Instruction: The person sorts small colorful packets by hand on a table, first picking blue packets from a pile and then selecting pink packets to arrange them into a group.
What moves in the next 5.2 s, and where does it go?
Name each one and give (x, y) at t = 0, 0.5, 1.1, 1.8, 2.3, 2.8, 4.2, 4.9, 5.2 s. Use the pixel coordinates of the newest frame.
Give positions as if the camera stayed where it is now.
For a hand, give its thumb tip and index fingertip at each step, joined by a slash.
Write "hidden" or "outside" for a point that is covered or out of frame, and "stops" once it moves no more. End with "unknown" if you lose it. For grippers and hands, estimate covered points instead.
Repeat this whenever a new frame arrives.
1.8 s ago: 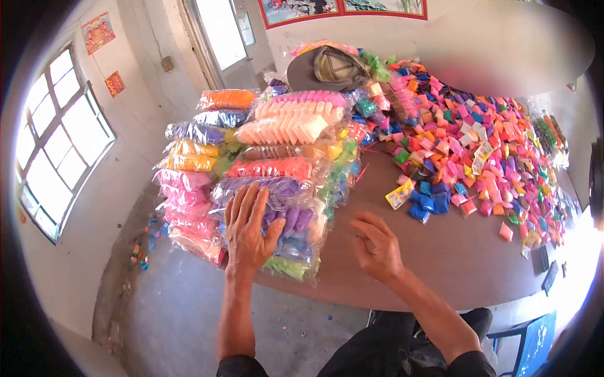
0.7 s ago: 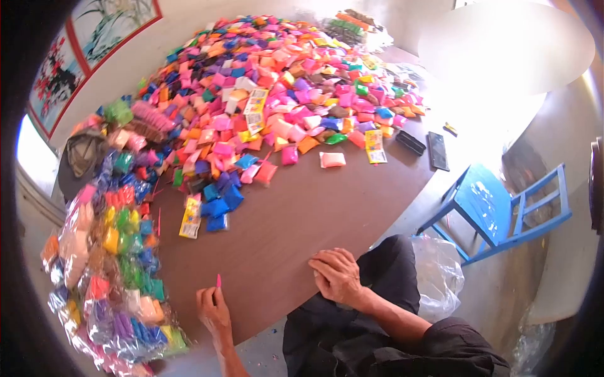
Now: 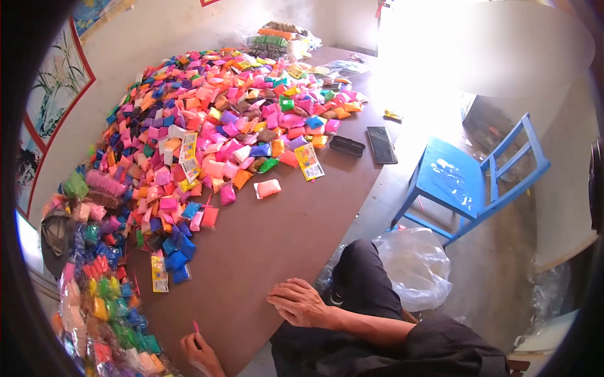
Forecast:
bunch of blue packets: (176, 265) (176, 265) (176, 265) (176, 265) (176, 265) (176, 265) (182, 262) (213, 275) (221, 275)
left hand: (197, 337)/(194, 337) (195, 335)/(194, 337) (195, 333)/(193, 334) (196, 335)/(194, 336) (194, 333)/(193, 333) (191, 331)/(189, 330) (190, 265)/(173, 261) (225, 285)/(208, 274) (232, 287)/(214, 274)
right hand: (277, 305)/(270, 297) (278, 307)/(272, 300) (279, 308)/(272, 302) (282, 299)/(276, 295) (321, 202)/(320, 192) stops

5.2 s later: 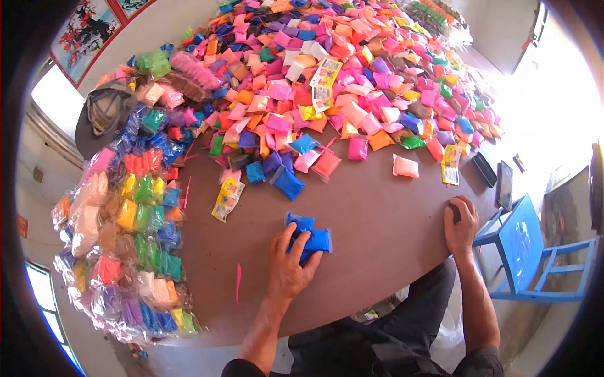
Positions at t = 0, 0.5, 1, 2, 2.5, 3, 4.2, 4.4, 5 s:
bunch of blue packets: (310, 236) (310, 236) (330, 241) (321, 250) (328, 247) stops
light blue packet: (304, 144) (304, 144) (304, 144) (304, 144) (304, 144) (304, 144) (304, 144) (308, 143) (309, 231)
left hand: (317, 255)/(307, 235) (319, 253)/(302, 229) (335, 234)/(316, 210) (305, 246)/(291, 226) (326, 255)/(306, 229) (315, 248)/(309, 232) (298, 155)/(302, 141) (300, 148)/(301, 139) (303, 228)/(302, 229)

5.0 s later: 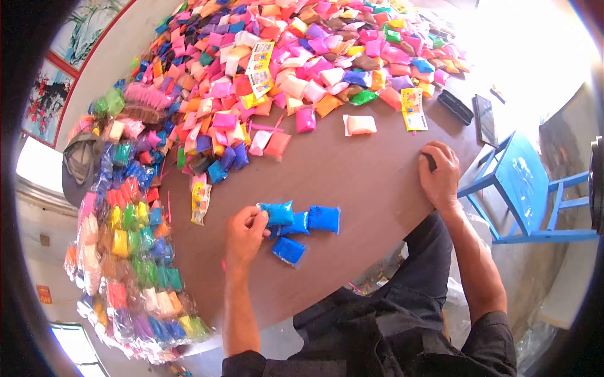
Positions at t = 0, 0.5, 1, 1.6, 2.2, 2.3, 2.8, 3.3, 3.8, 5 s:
bunch of blue packets: (298, 229) (298, 229) (298, 229) (298, 229) (298, 229) (298, 229) (298, 229) (307, 223) (376, 126) (373, 103)
light blue packet: (277, 214) (294, 177) (313, 58) (337, 53) stops
indigo packet: (358, 78) (358, 78) (358, 78) (345, 77) (343, 112) (346, 101) (375, 85) stops
left hand: (264, 213)/(265, 214) (286, 164)/(286, 167) (325, 76)/(316, 76) (338, 62)/(332, 68) (331, 98)/(330, 101) (335, 94)/(332, 92) (354, 104)/(341, 83) (327, 245)/(298, 211) (391, 137)/(374, 111) (196, 171)/(177, 169)

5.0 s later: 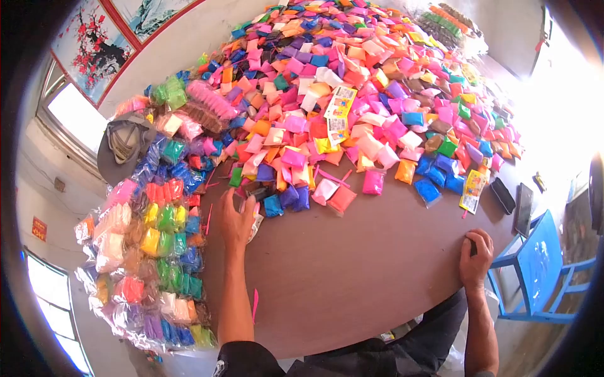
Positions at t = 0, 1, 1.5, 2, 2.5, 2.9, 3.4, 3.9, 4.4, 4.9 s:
pair of pink packets: hidden (323, 255) (345, 281) stops
bunch of peach packets: hidden hidden hidden hidden (323, 247) (313, 278) (311, 290) (318, 296) (353, 188) (396, 198)
left hand: (253, 200)/(232, 189) (314, 261)/(314, 258) (350, 214)/(336, 191) (372, 131)/(372, 115) (322, 241)/(324, 239) (302, 262)/(305, 263) (296, 287)/(296, 271) (323, 303)/(309, 282) (357, 192)/(347, 181) (400, 201)/(393, 193)

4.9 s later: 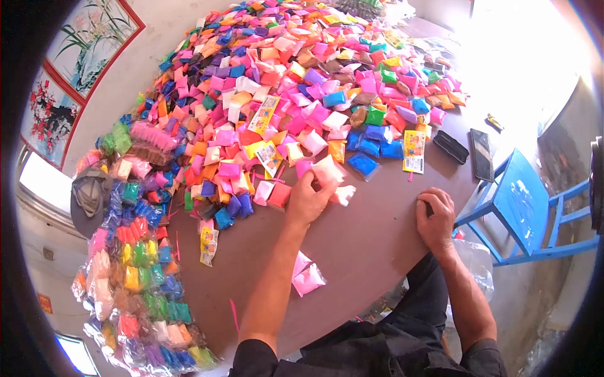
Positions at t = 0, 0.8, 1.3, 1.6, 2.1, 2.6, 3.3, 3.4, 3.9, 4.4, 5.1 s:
light pink packet: (263, 192) (264, 190) (261, 188) (272, 200) (275, 277) stops
peach packet: hidden hidden hidden hidden hidden (241, 179) (321, 192) stops
left hand: (334, 183)/(326, 176) (263, 196)/(259, 187) (258, 192)/(256, 182) (261, 201)/(266, 196) (258, 262)/(256, 262) (251, 186)/(239, 177) (280, 187)/(267, 170) (246, 179)/(234, 165) (237, 187)/(235, 177) (213, 180)/(208, 170) (229, 187)/(221, 170)
right hand: (423, 201)/(424, 198) (373, 190)/(374, 184) (358, 142)/(358, 138) (355, 141)/(355, 138) (352, 143)/(352, 141) stops

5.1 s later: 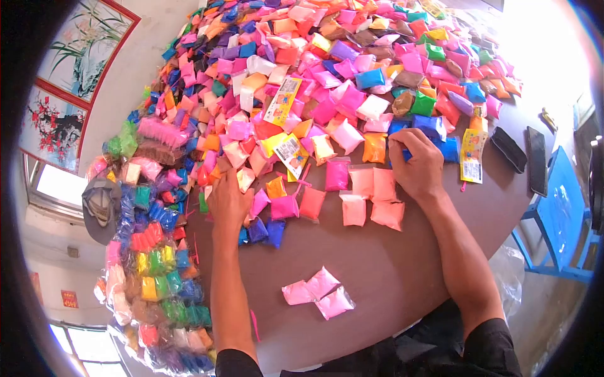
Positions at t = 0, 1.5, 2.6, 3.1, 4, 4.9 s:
pale orange packet: hidden (337, 218) (342, 226) (338, 224) (294, 175) (294, 175)
left hand: (245, 189)/(235, 169) (336, 237)/(325, 197) (340, 246)/(337, 218) (328, 245)/(335, 221) (250, 179)/(243, 172) (247, 149)/(241, 148)

